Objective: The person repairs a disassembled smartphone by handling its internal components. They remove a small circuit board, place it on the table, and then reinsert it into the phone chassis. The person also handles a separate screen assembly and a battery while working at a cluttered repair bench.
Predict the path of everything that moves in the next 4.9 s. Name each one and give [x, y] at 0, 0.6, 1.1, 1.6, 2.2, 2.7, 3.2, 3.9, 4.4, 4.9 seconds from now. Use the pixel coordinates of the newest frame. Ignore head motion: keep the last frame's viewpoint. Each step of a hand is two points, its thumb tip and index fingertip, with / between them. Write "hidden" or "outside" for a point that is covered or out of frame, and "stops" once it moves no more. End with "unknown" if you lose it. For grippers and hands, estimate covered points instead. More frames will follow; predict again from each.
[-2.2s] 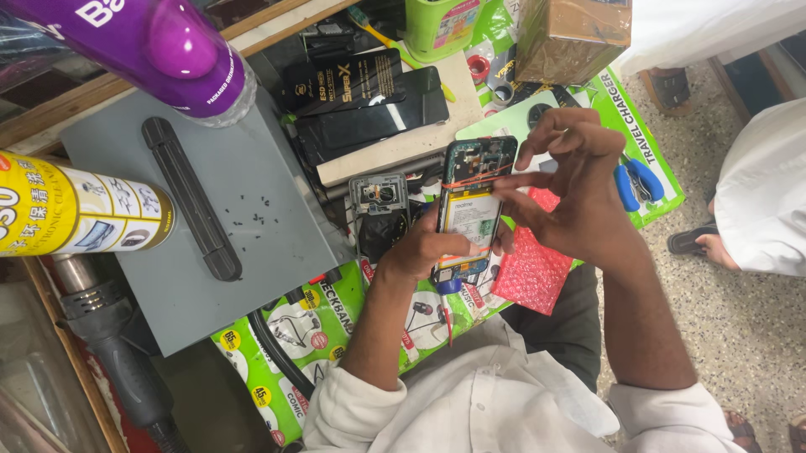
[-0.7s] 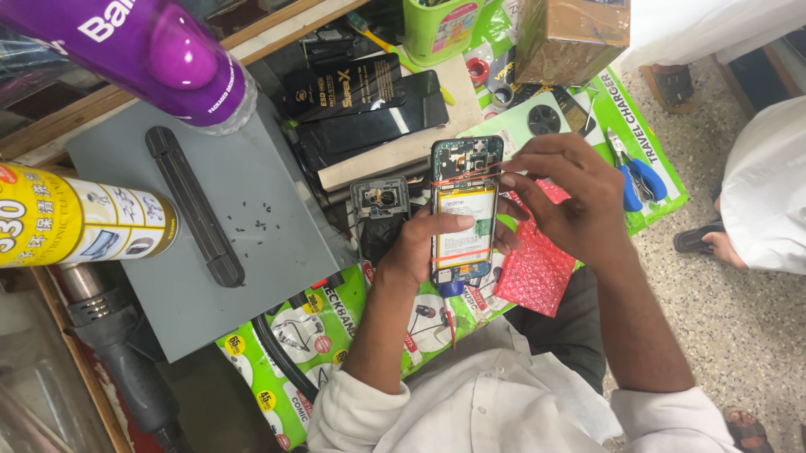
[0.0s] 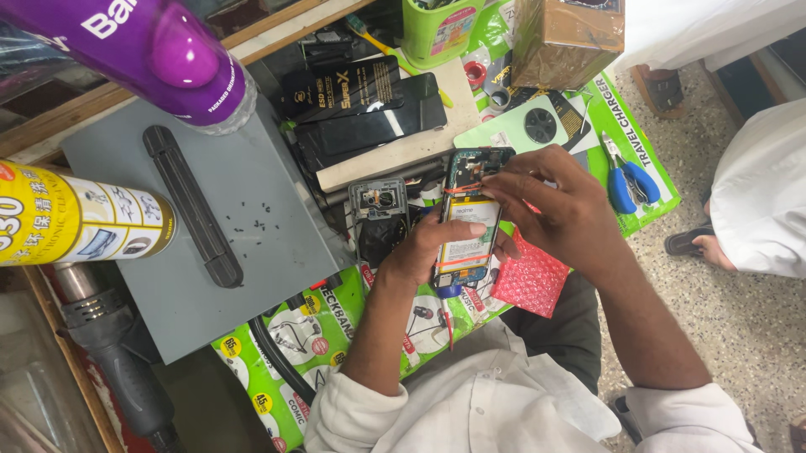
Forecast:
opened smartphone chassis with exposed battery: [472, 216] [469, 222] [468, 217] [456, 205] [467, 213] [473, 224] [478, 244] [452, 204] [457, 209] [459, 214]
red rubber band: [474, 189] [465, 193] [470, 189] [472, 178] [479, 178] [495, 190] [477, 197] [449, 209] [465, 206] [475, 194]
red rubber band: [463, 260] [462, 261] [463, 261] [456, 252] [463, 261] [460, 270] [459, 279] [442, 251] [449, 254] [452, 260]
left hand: [475, 230]/[502, 209] [485, 234]/[496, 215] [478, 210]/[494, 204] [445, 177]/[486, 187] [446, 174]/[508, 197] [460, 183]/[512, 218] [487, 209]/[518, 238] [441, 173]/[479, 199] [456, 201]/[479, 198] [459, 203]/[499, 199]
right hand: [496, 204]/[492, 179] [490, 204]/[496, 182] [498, 197]/[499, 176] [475, 192]/[490, 172] [546, 150]/[557, 173] [521, 158]/[540, 162] [462, 216]/[463, 209] [457, 264]/[482, 236] [466, 217]/[510, 233] [503, 194]/[548, 220]

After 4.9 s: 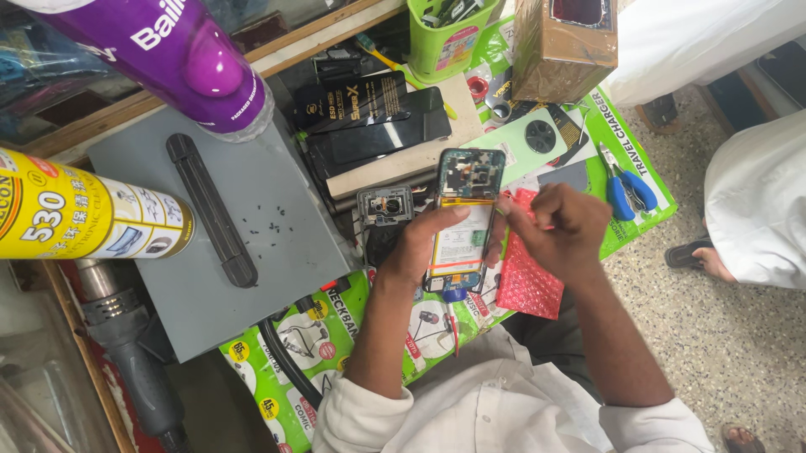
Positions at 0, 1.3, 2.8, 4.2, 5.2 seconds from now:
opened smartphone chassis with exposed battery: [463, 220] [474, 237] [417, 196] [410, 194] [401, 191]
red rubber band: [457, 264] [465, 281] [441, 230] [437, 225] [429, 222]
red bubble-wrap pouch: [533, 264] [533, 264] [534, 237] [493, 241] [493, 241]
left hand: [463, 209]/[501, 206] [469, 227]/[512, 227] [376, 173]/[443, 152] [365, 173]/[432, 147] [359, 172]/[421, 145]
right hand: [505, 202]/[548, 225] [468, 159]/[462, 160] [517, 296]/[515, 258] [541, 321]/[534, 313] [483, 303]/[496, 275]

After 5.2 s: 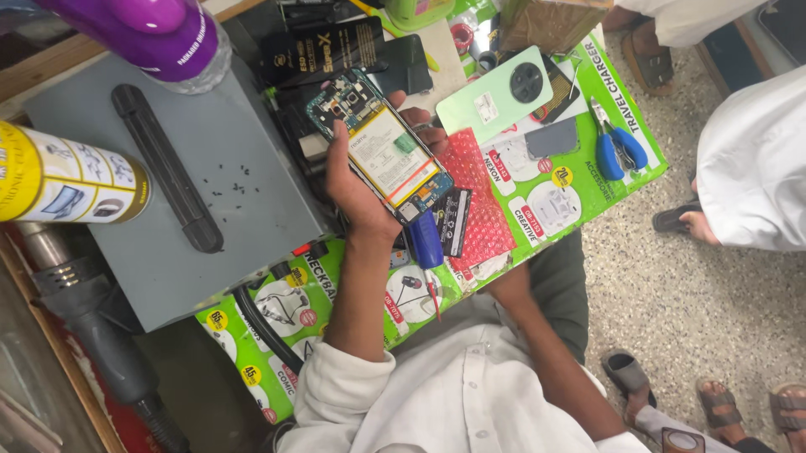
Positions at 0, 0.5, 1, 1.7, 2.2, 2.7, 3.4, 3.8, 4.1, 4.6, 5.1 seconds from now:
opened smartphone chassis with exposed battery: [379, 146] [383, 149] [382, 150] [386, 150] [386, 150] [387, 153] [383, 155] [389, 157] [387, 160] [389, 158] [382, 157]
black smartphone: hidden hidden hidden [542, 189] [552, 200] [562, 210] [759, 240] [715, 206] [590, 194] [574, 188] [633, 191]
left hand: [332, 125]/[399, 96] [333, 125]/[398, 96] [340, 131]/[400, 99] [346, 130]/[406, 100] [348, 132]/[407, 103] [350, 134]/[410, 106] [343, 132]/[404, 108] [352, 135]/[410, 115] [352, 133]/[411, 117] [352, 132]/[411, 116] [345, 129]/[404, 111]
right hand: [470, 271]/[483, 242] [520, 239]/[533, 224] [525, 255]/[553, 231] [529, 222]/[580, 158] [569, 235]/[605, 201] [545, 258]/[599, 216] [711, 269]/[786, 260] [671, 245]/[742, 227] [570, 240]/[625, 190] [553, 223]/[613, 175] unknown

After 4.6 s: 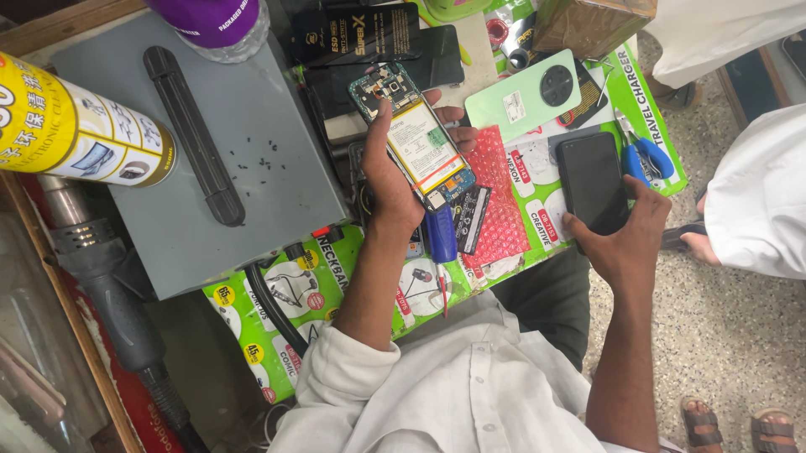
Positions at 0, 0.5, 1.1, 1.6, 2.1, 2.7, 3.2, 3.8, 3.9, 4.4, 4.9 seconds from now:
opened smartphone chassis with exposed battery: [413, 137] [406, 135] [410, 133] [410, 133] [419, 133] [446, 141] [443, 144] [464, 157] [464, 156] [457, 154] [426, 143]
red rubber band: [438, 172] [433, 169] [434, 168] [435, 169] [439, 178] [463, 196] [463, 187] [449, 208] [450, 206] [459, 209] [449, 184]
black smartphone: [593, 185] [650, 193] [719, 204] [574, 180] [545, 177] [558, 176] stops
left hand: [379, 105]/[439, 96] [372, 102]/[432, 89] [378, 104]/[436, 94] [378, 104]/[436, 93] [378, 106]/[455, 89] [452, 174]/[494, 109] [442, 122]/[481, 113] [461, 123]/[495, 140] [473, 133]/[493, 140] [479, 128]/[493, 133] [431, 110]/[450, 108]

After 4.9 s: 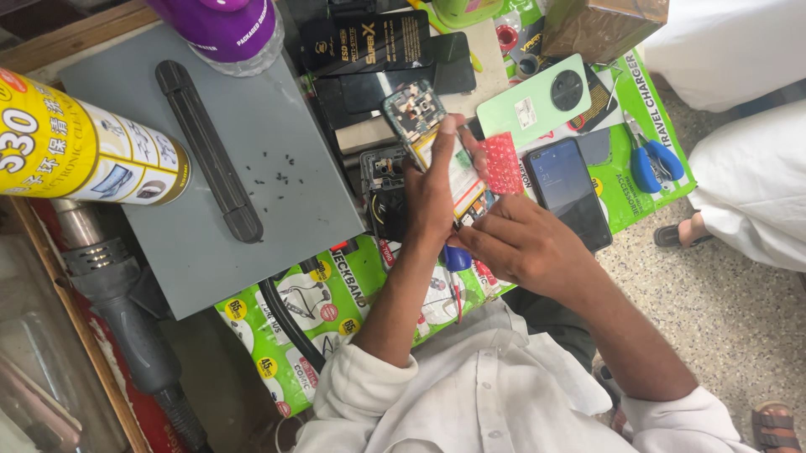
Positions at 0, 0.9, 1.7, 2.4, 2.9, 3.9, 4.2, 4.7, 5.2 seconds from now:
opened smartphone chassis with exposed battery: [440, 157] [450, 164] [458, 161] [462, 162] [431, 157] [445, 151] [448, 152] [439, 152] [437, 151]
red rubber band: [465, 199] [466, 200] [483, 198] [485, 209] [452, 228] hidden hidden [533, 41] [497, 82]
left hand: [446, 125]/[463, 122] [420, 116]/[477, 124] [425, 112]/[493, 125] [432, 116]/[494, 127] [413, 119]/[448, 110] [442, 145]/[476, 104] [464, 182]/[482, 104] [458, 180]/[468, 104] [460, 174]/[461, 99]
right hand: [471, 254]/[463, 236] [507, 226]/[506, 221] [506, 224]/[522, 193] [516, 223]/[523, 207] [469, 254]/[471, 239] [587, 145]/[591, 137] [576, 65]/[573, 59] [554, 23]/[543, 11] [540, 43]/[531, 21]

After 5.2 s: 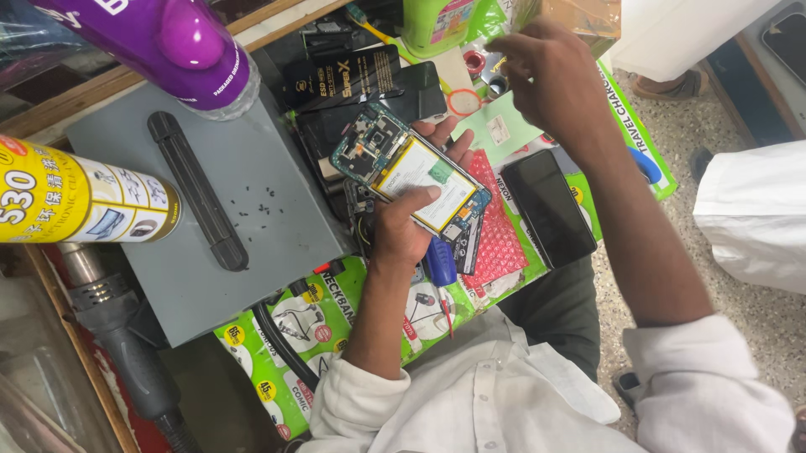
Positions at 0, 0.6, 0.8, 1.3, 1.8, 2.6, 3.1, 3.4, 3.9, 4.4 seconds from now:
opened smartphone chassis with exposed battery: [412, 174] [420, 176] [437, 181] [526, 174] [499, 215] [482, 218] [481, 218] [479, 219] [488, 232] [518, 306]
left hand: [434, 194]/[430, 124] [464, 177]/[413, 121] [488, 196]/[433, 130] [505, 219]/[496, 153] [479, 195]/[511, 183] [473, 235]/[506, 191] [475, 233]/[492, 190] [456, 211]/[498, 186] [486, 209]/[519, 207] [507, 280]/[546, 264]
right hand: [503, 67]/[492, 48] [477, 207]/[475, 175] [474, 202]/[482, 166] [552, 189]/[562, 150] [522, 209]/[561, 145] [554, 194]/[563, 178] [511, 192]/[513, 171] [505, 178]/[507, 162] [524, 187]/[524, 174] [543, 261]/[540, 245]

